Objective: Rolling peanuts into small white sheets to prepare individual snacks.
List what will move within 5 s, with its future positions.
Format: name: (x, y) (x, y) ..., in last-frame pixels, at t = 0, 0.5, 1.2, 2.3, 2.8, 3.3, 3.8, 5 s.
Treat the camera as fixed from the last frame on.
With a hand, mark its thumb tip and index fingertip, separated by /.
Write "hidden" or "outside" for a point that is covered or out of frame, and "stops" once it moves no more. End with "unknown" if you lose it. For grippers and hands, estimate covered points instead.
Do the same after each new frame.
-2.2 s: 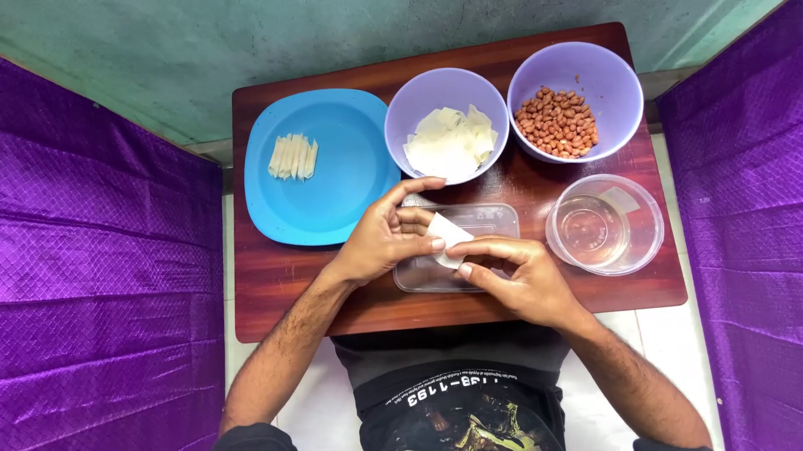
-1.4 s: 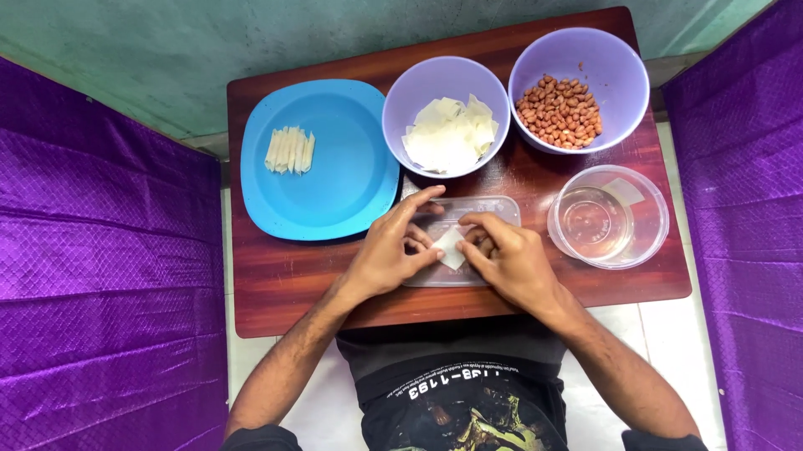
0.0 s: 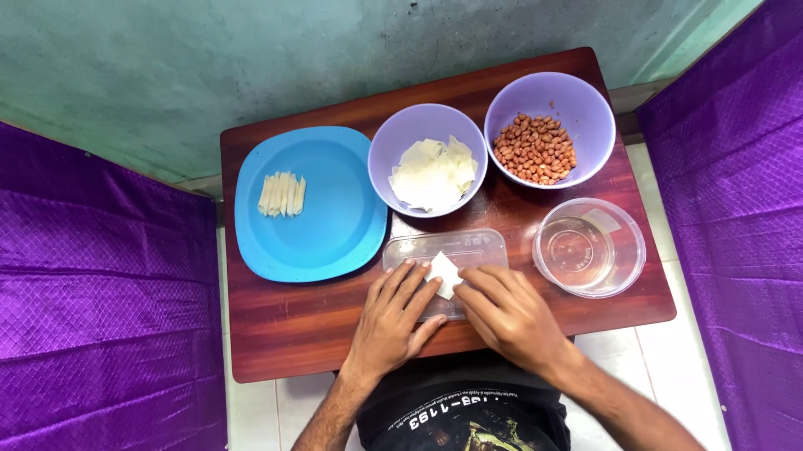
left hand: (446, 316)/(439, 279) (450, 317)/(442, 284) (439, 309)/(433, 306) (558, 162)/(547, 127) (537, 130)/(546, 129) (514, 127)/(535, 125) (512, 132)/(517, 130) (522, 153)/(537, 131)
right hand: (463, 301)/(460, 288) (544, 173)/(534, 130) (562, 102)/(548, 105) (582, 103)/(574, 98) (592, 113)/(576, 106) (569, 130)/(556, 129) (536, 172)/(541, 151) (574, 121)/(560, 128)

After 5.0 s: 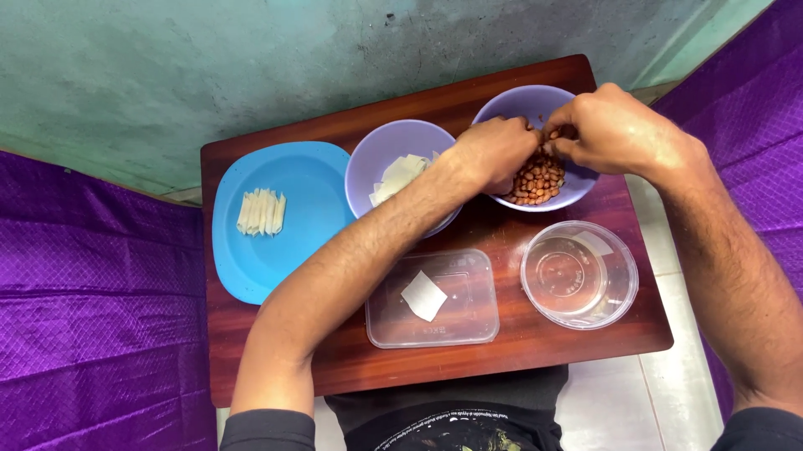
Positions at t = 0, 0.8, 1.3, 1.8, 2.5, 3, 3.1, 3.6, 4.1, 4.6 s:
left hand: (511, 171)/(527, 148) (508, 139)/(522, 140) (510, 145)/(513, 142) (496, 140)/(499, 135) (499, 150)/(500, 160) (498, 150)/(501, 153) (499, 150)/(503, 150) (490, 154)/(496, 151) (491, 139)/(491, 147) (489, 137)/(495, 142)
right hand: (562, 142)/(548, 147) (547, 133)/(562, 144) (540, 132)/(565, 145) (523, 167)/(520, 157) (515, 170)/(519, 158) (517, 172)/(523, 159) (528, 162)/(533, 150) (520, 164)/(521, 155) (520, 170)/(508, 172) (531, 149)/(533, 151)

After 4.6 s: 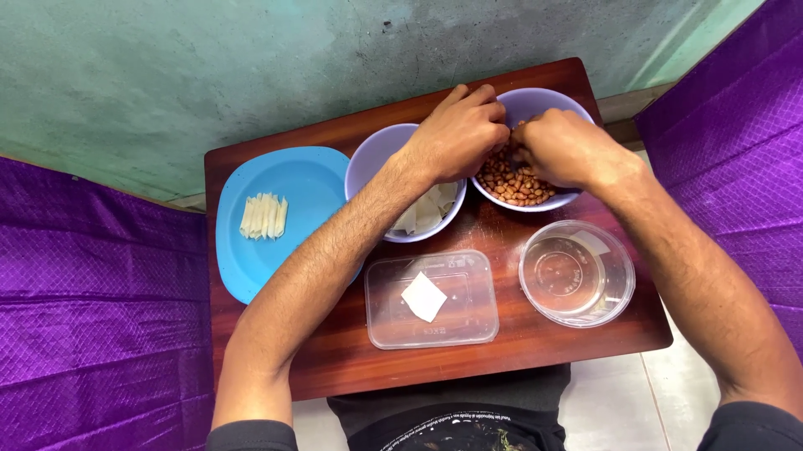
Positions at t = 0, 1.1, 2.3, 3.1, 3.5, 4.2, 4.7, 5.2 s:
left hand: (485, 140)/(490, 145) (495, 144)/(492, 150) (490, 145)/(495, 145) (528, 162)/(531, 161) (499, 148)/(516, 153) (491, 151)/(504, 150) (501, 145)/(497, 142) (437, 225)/(426, 224)
right hand: (526, 152)/(528, 154) (528, 140)/(529, 141) (511, 164)/(521, 157) (571, 140)/(557, 146) (571, 134)/(556, 151) (526, 107)/(512, 124) (531, 124)/(528, 117) (522, 165)/(511, 152)

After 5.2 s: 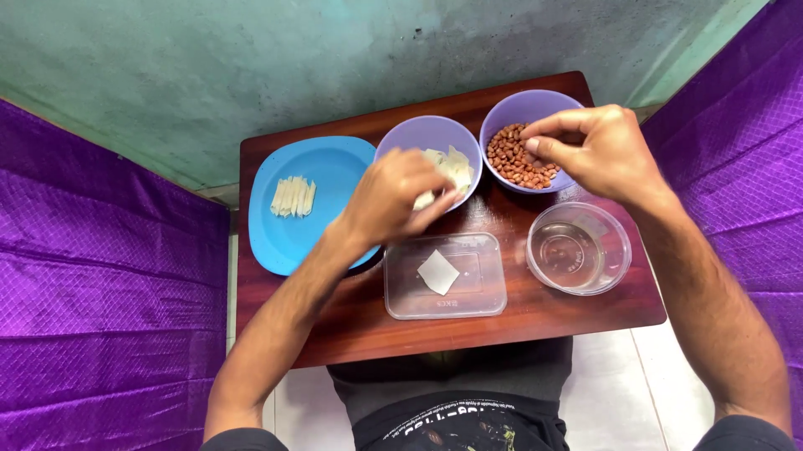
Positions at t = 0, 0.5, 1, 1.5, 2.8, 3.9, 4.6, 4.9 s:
left hand: (456, 194)/(445, 194) (423, 295)/(422, 289) (432, 298)/(431, 294) (432, 296)/(431, 294) (436, 292)/(435, 293) stops
right hand: (533, 146)/(523, 134) (455, 278)/(437, 269) (446, 293)/(441, 291) (446, 295)/(442, 291) (447, 288)/(445, 289) stops

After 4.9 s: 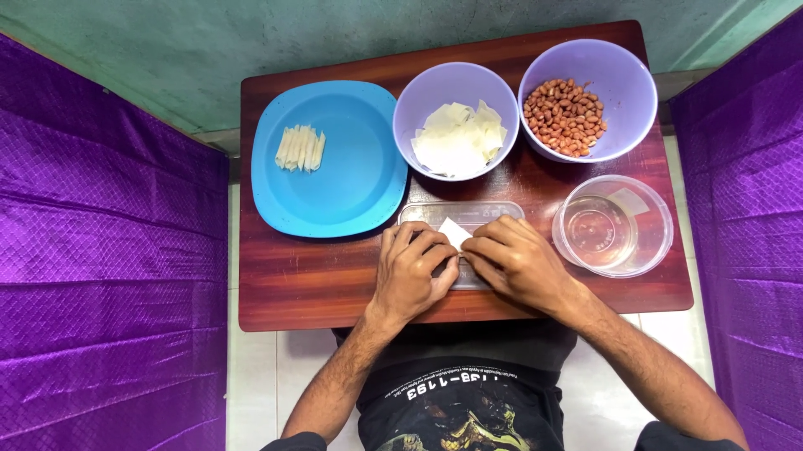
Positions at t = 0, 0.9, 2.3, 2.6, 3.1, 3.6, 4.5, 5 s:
left hand: (456, 253)/(452, 258) (454, 255)/(449, 254) (452, 250)/(449, 251) (452, 252)/(448, 250) (451, 249)/(447, 246) (452, 247)/(449, 248) (449, 243)/(448, 241) (448, 242)/(448, 240)

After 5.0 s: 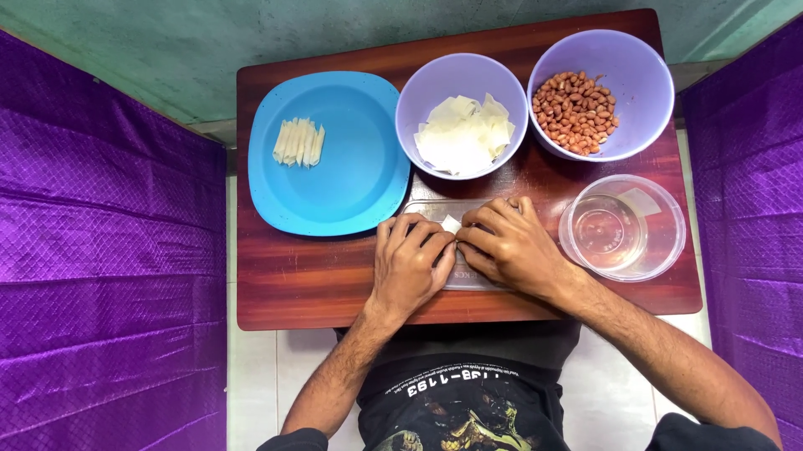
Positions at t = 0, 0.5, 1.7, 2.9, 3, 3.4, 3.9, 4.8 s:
left hand: (451, 240)/(451, 239) (450, 241)/(447, 237) (447, 235)/(445, 232) (443, 231)/(441, 232) (443, 231)/(441, 232) (442, 231)/(441, 225) (441, 229)/(441, 226) (438, 264)/(435, 259)
right hand: (463, 241)/(462, 238) (465, 238)/(457, 232) (461, 231)/(453, 227) (454, 227)/(452, 223) (455, 229)/(452, 223) (455, 225)/(449, 221) (452, 227)/(449, 221) (449, 238)/(452, 230)

